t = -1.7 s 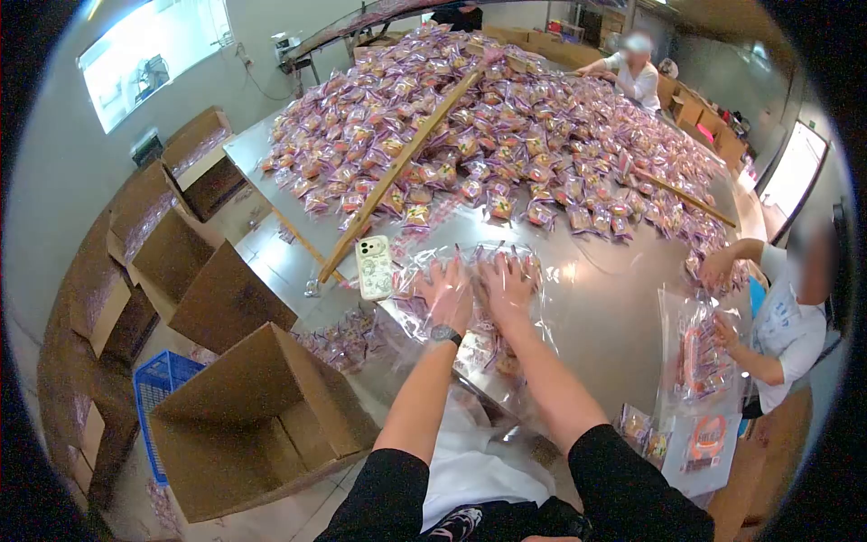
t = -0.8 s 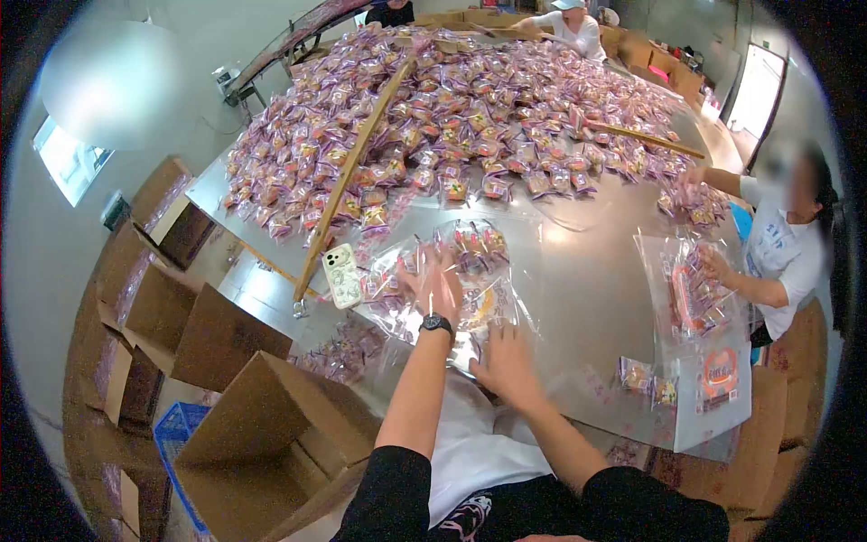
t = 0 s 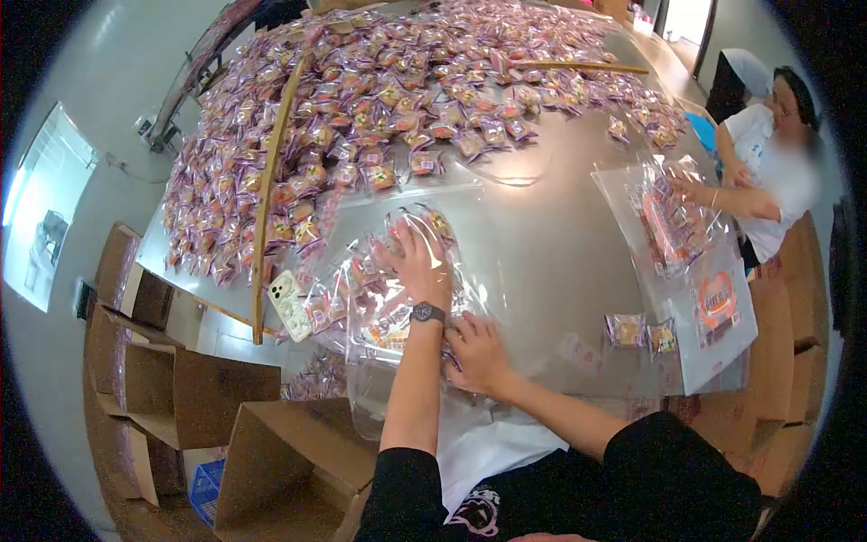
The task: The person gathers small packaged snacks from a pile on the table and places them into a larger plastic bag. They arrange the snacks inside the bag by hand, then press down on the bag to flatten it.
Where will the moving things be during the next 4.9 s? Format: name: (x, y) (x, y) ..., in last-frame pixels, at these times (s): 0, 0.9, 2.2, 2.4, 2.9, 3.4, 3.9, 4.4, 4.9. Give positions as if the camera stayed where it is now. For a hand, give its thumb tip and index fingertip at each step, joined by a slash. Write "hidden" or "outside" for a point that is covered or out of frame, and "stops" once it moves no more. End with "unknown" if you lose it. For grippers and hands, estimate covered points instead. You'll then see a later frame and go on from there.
large clear plastic bag: (413, 298) (414, 292) (408, 329) (404, 346) (423, 334) (434, 320) (431, 316) (430, 316) (426, 311)
row of purple-edged snack packets: (386, 260) (399, 252) (305, 415) (305, 415) (305, 415) (305, 415) (302, 399) (290, 389) (293, 369)
small purple-edged snack packet: (452, 355) (455, 356) (433, 317) (450, 319) (467, 301) (478, 288) (436, 287) (415, 272) (419, 266)
left hand: (434, 249)/(420, 222) (441, 239)/(436, 212) (378, 388)/(381, 367) (364, 401)/(363, 377) (407, 339)/(368, 341) (403, 312)/(355, 308) (398, 308)/(372, 285) (385, 296)/(363, 282) (385, 287)/(368, 281)
right hand: (451, 362)/(449, 334) (446, 364)/(447, 333) (439, 332)/(439, 297) (441, 341)/(453, 307) (456, 316)/(468, 285) (471, 310)/(484, 280) (411, 304)/(427, 263) (397, 290)/(404, 258) (399, 271)/(405, 253)

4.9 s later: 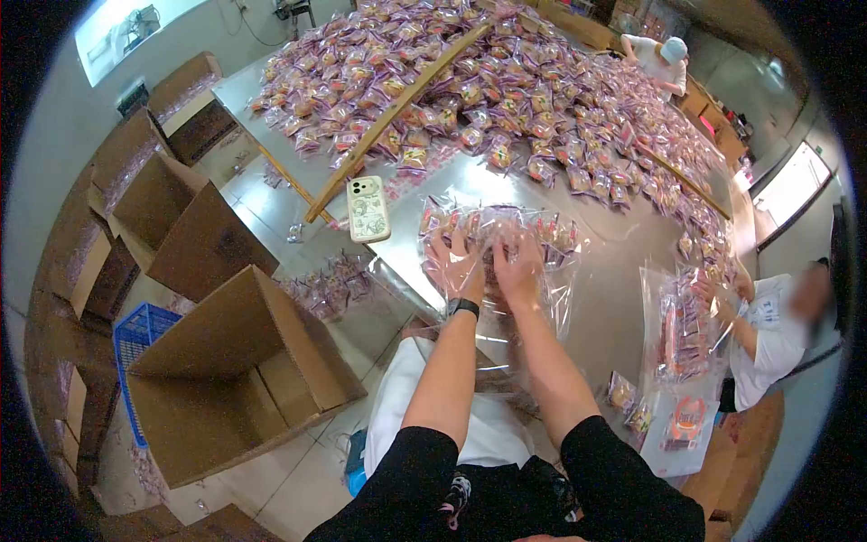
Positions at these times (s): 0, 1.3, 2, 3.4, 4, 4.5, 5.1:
large clear plastic bag: (494, 282) (495, 271) (489, 255) (498, 253) (492, 249) stops
row of purple-edged snack packets: (501, 230) (443, 238) (459, 206) (554, 191) (556, 182) (560, 188) (568, 184)
small purple-edged snack packet: (507, 244) (495, 230) (487, 226) (503, 214) (501, 212) (498, 211) (503, 204)
left hand: (473, 242)/(460, 228) (471, 232)/(462, 229) (463, 218)/(468, 196) (490, 211)/(498, 187) (485, 214)/(486, 196) (489, 221)/(492, 192) (485, 211)/(487, 191)
right hand: (496, 237)/(509, 225) (487, 236)/(496, 216) (481, 236)/(489, 204) (497, 227)/(511, 200) (506, 218)/(518, 204) (503, 215)/(510, 195) (504, 221)/(514, 190)

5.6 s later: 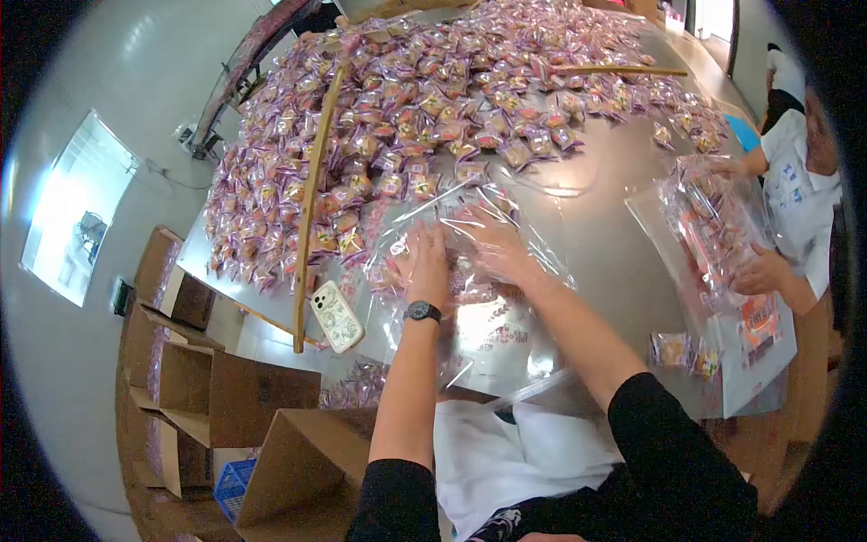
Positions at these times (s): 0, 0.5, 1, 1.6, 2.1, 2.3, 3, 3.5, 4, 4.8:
large clear plastic bag: (471, 285) (461, 290) (463, 287) (465, 277) (461, 284) (465, 283) (445, 296) (431, 292) (437, 293) (460, 291)
row of purple-edged snack packets: (444, 236) (442, 243) (442, 239) (447, 241) (438, 242) (437, 242) (430, 242) (429, 242) (427, 243) (435, 235)
left hand: (438, 251)/(436, 226) (440, 249)/(430, 221) (436, 252)/(427, 222) (450, 239)/(445, 215) (441, 237)/(424, 213) (444, 262)/(427, 235) (407, 326)/(373, 312) (404, 350)/(397, 330) (396, 358)/(376, 343) (414, 253)/(402, 234)
right hand: (469, 245)/(453, 222) (462, 230)/(455, 210) (461, 238)/(450, 211) (476, 235)/(463, 212) (450, 249)/(434, 216) (448, 258)/(427, 225) (416, 283)/(395, 252) (404, 281)/(394, 258) (416, 267)/(402, 236) (436, 256)/(417, 228)

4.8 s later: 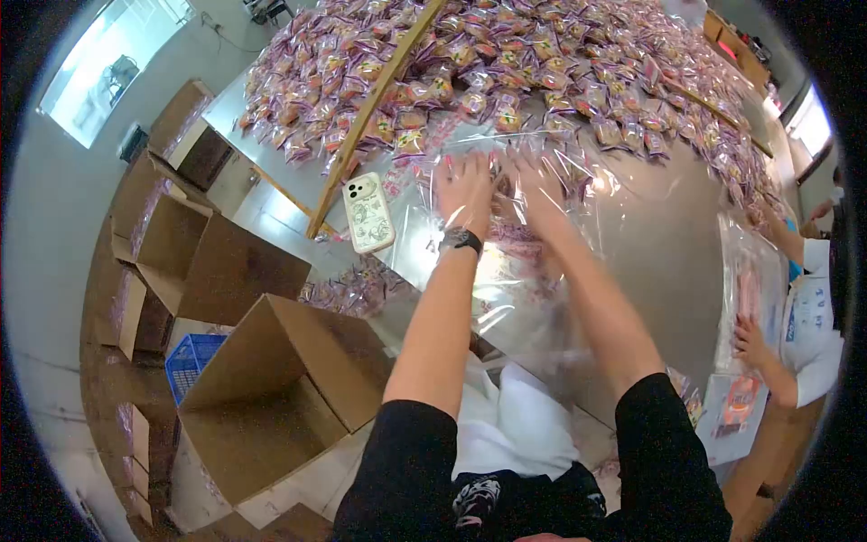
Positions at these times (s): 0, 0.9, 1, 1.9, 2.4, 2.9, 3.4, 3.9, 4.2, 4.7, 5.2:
large clear plastic bag: (515, 237) (514, 235) (513, 234) (508, 235) (502, 231) (495, 229) (498, 230) (515, 232) (514, 231) (503, 225) (509, 235)
row of purple-edged snack packets: (512, 171) (515, 173) (516, 172) (509, 173) (508, 179) (505, 180) (504, 182) (511, 182) (511, 183) (509, 182) (502, 187)
left hand: (484, 179)/(480, 154) (471, 180)/(462, 158) (477, 178)/(466, 155) (474, 183)/(467, 161) (486, 308)/(466, 283) (446, 293)/(446, 267) (450, 303)/(447, 275) (455, 310)/(453, 283) (464, 322)/(459, 289) (455, 317)/(448, 291) (464, 356)/(459, 341)
right hand: (503, 192)/(497, 155) (496, 183)/(497, 157) (495, 182)/(495, 154) (497, 175)/(483, 157) (468, 215)/(448, 174) (445, 210)/(425, 188) (439, 215)/(420, 193) (446, 218)/(426, 197) (444, 218)/(430, 199) (442, 219)/(428, 191) (499, 220)/(496, 186)

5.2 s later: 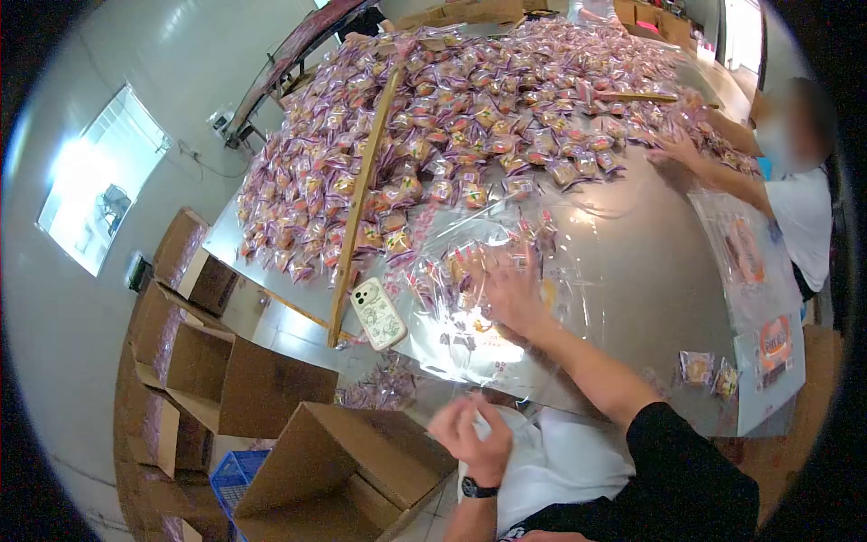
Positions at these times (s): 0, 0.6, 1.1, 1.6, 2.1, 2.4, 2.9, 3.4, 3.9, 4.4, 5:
large clear plastic bag: (499, 298) (508, 301) (515, 295) (512, 295) (510, 296) (509, 295) (514, 287) (511, 293) stops
small purple-edged snack packet: hidden hidden (522, 304) (522, 304) (522, 304) (522, 304) (522, 304) (522, 304) (528, 275) (490, 262) (479, 262)
left hand: (486, 408)/(476, 397) (505, 289)/(487, 275) (488, 271)/(471, 252) (480, 262)/(465, 254) (485, 262)/(466, 253) (489, 265)/(480, 231) (499, 253)/(480, 231) (497, 258)/(484, 233) (471, 262)/(461, 240) (472, 270)/(464, 242) (475, 267)/(459, 253)
right hand: (487, 289)/(475, 262) (523, 278)/(529, 248) (510, 269)/(516, 246) (506, 265)/(497, 243) (500, 263)/(493, 239) (517, 275)/(490, 240) (521, 249)/(513, 234) (521, 263)/(509, 241) (510, 284)/(526, 261) (489, 275)/(505, 241) (478, 275)/(485, 233)

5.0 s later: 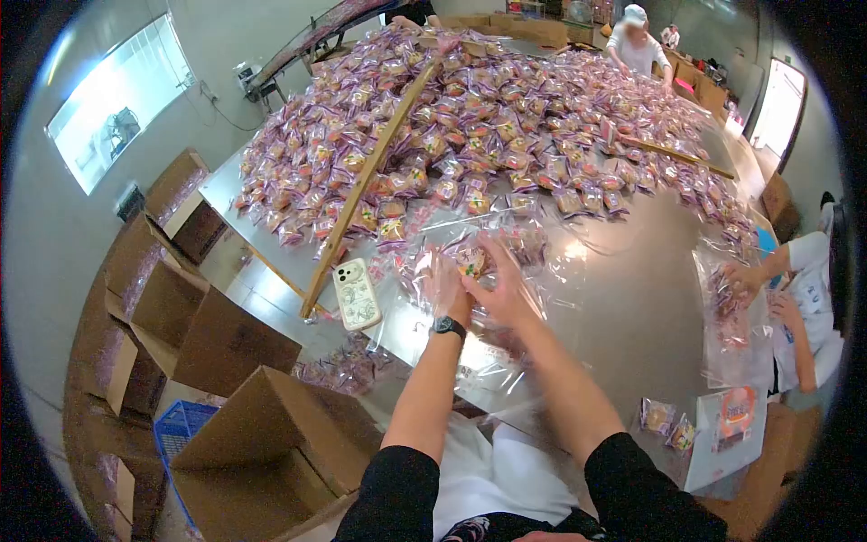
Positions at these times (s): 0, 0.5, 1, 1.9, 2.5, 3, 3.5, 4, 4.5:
large clear plastic bag: (490, 301) (483, 305) (474, 300) (472, 294) (481, 299) (488, 310) (495, 311) stops
row of purple-edged snack packets: (474, 257) (474, 259) (473, 254) (473, 259) (480, 255) (489, 265) (495, 266) (491, 268) (498, 267)
small purple-edged snack packet: (471, 264) (480, 269) (488, 252) hidden hidden hidden hidden hidden hidden
left hand: (463, 271)/(450, 254) (466, 276)/(464, 256) (470, 269)/(461, 249) (458, 270)/(453, 248) (466, 279)/(458, 242) (497, 283)/(489, 249) (503, 288)/(493, 248) (491, 276)/(498, 242) (501, 276)/(501, 250)
right hand: (466, 279)/(482, 240) (465, 284)/(484, 248) (475, 260)/(494, 234) (482, 261)/(479, 236) (495, 310)/(502, 270) (499, 337)/(509, 312) stops

